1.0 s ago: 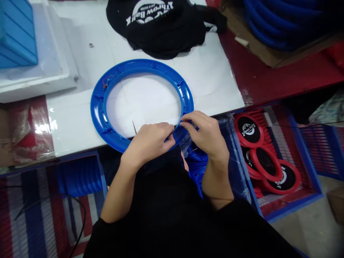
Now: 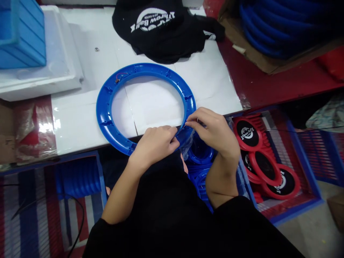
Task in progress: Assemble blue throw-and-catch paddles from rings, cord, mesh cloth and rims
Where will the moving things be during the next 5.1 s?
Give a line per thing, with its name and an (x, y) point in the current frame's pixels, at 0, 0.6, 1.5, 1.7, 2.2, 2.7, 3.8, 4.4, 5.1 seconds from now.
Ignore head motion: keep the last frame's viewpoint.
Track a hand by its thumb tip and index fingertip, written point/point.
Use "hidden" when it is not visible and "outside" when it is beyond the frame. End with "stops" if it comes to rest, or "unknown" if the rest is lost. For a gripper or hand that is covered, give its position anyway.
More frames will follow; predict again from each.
left hand: (172, 137)/(171, 141) (168, 137)/(165, 142) (171, 134)/(171, 136) (171, 134)/(171, 138) (171, 135)/(170, 138) (171, 135)/(171, 139) (171, 141)/(176, 132) (162, 135)/(169, 133) (170, 131)/(172, 133)
right hand: (187, 122)/(187, 126) (181, 126)/(185, 130) (185, 123)/(185, 126) (184, 123)/(185, 126) (183, 124)/(184, 128) (185, 126)/(183, 127) (186, 120)/(187, 122) (182, 121)/(185, 128) (186, 120)/(186, 124)

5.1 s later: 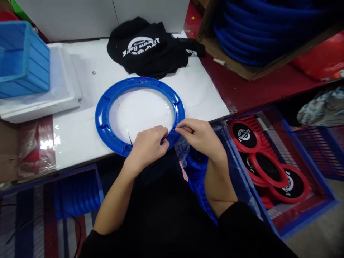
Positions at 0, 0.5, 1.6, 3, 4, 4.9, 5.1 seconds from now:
thin black cord: (174, 130) (172, 130) (166, 137) (173, 134) stops
right hand: (176, 129)/(177, 132) (174, 130)/(176, 133) (167, 140)/(169, 142) (174, 136)/(174, 139) (175, 131)/(174, 137) (175, 132)/(176, 136) (175, 129)/(177, 132)

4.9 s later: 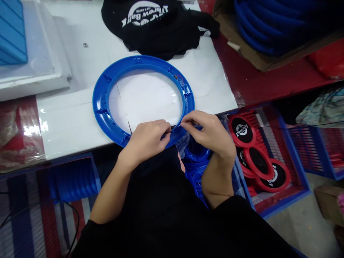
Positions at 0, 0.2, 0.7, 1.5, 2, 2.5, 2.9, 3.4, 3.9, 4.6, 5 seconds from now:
left hand: (167, 134)/(168, 136) (167, 134)/(168, 136) (167, 133)/(168, 135) (174, 133)/(171, 133) (170, 131)/(171, 133) (173, 132)/(170, 133) (167, 134)/(168, 136) (166, 135)/(167, 138) (174, 130)/(173, 132) (167, 133)/(171, 133) (167, 134)/(170, 134)

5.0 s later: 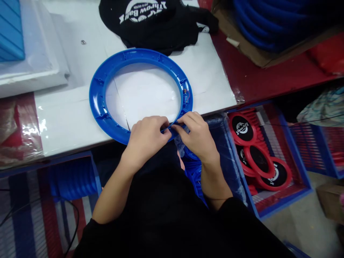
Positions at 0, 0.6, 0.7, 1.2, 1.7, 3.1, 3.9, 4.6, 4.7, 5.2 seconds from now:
thin black cord: (171, 125) (174, 123) (174, 123) (181, 112) (182, 112) (181, 115) (178, 117) (178, 113) stops
left hand: (165, 130)/(168, 131) (170, 127)/(171, 129) (170, 125)/(172, 127) (170, 125)/(170, 129) (171, 129)/(179, 116) (170, 130)/(178, 118) (170, 125)/(170, 127) (169, 127)/(173, 120) (169, 128)/(175, 119) (169, 127)/(176, 117)
right hand: (174, 124)/(176, 128) (178, 126)/(172, 130) (178, 127)/(172, 129) (187, 109)/(179, 113) (186, 114)/(179, 117) (184, 113)/(188, 118) (181, 117)/(181, 119) (184, 109)/(187, 117) (184, 109)/(186, 116) (187, 109)/(180, 114)

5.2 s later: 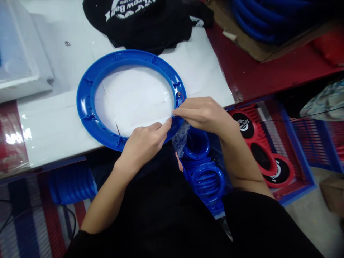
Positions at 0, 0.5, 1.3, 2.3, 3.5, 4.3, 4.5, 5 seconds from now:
left hand: (162, 131)/(170, 119) (161, 132)/(171, 119) (163, 132)/(171, 119) (163, 132)/(171, 118) (155, 132)/(157, 133) (156, 131)/(159, 133) (156, 131)/(159, 133) (156, 133)/(166, 122)
right hand: (180, 112)/(174, 117) (182, 114)/(178, 122) (178, 115)/(173, 118) (177, 115)/(173, 119) (176, 111)/(169, 111) (177, 112)/(175, 112) (183, 115)/(176, 113) (177, 116)/(169, 115)

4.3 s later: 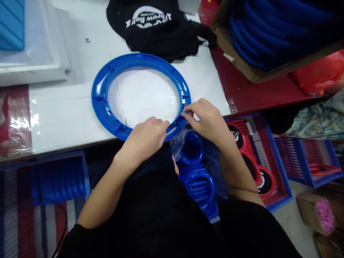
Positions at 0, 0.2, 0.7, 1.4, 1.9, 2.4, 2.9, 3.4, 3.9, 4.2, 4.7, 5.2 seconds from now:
thin black cord: (180, 115) (185, 115) (180, 117) (181, 116) (180, 116) (190, 120) (192, 121) (181, 114) (181, 114) (182, 115) (181, 112) (181, 111)
left hand: (162, 130)/(164, 133) (162, 131)/(164, 133) (162, 132)/(172, 123) (161, 132)/(173, 124) (163, 133)/(173, 123) (163, 133)/(173, 123) (163, 132)/(174, 122) (177, 120)/(174, 120) (177, 117)/(178, 120) stops
right hand: (183, 115)/(182, 115) (189, 118)/(183, 116) (183, 119)/(176, 117) (183, 114)/(180, 116) (183, 116)/(178, 118) (194, 118)/(180, 112) (195, 117)/(196, 124) (183, 115)/(180, 114) (184, 115)/(177, 116) (185, 116)/(180, 119) (184, 112)/(182, 113) (184, 110)/(181, 113)

